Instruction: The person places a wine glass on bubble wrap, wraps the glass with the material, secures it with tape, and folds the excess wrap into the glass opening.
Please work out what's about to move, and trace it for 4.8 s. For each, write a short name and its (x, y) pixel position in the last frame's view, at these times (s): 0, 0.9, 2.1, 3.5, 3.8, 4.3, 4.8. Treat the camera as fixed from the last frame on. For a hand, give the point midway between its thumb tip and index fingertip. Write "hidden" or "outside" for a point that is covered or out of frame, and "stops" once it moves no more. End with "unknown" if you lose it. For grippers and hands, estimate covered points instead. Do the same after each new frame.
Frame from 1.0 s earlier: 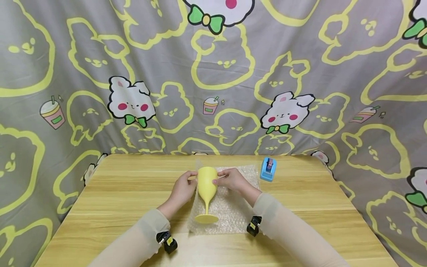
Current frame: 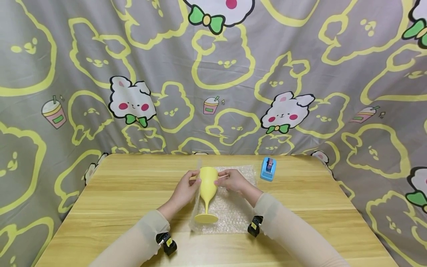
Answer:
left hand: (200, 177) (202, 178) (205, 177) (207, 178) stops

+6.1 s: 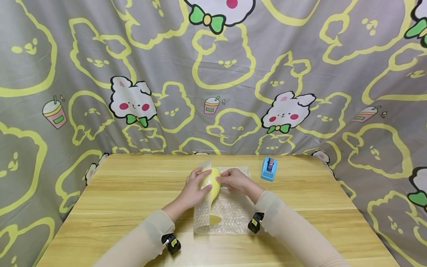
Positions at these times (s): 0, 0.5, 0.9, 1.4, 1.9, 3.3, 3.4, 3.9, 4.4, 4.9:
left hand: (211, 179) (213, 179) (214, 180) (208, 174) (202, 177) (206, 177) stops

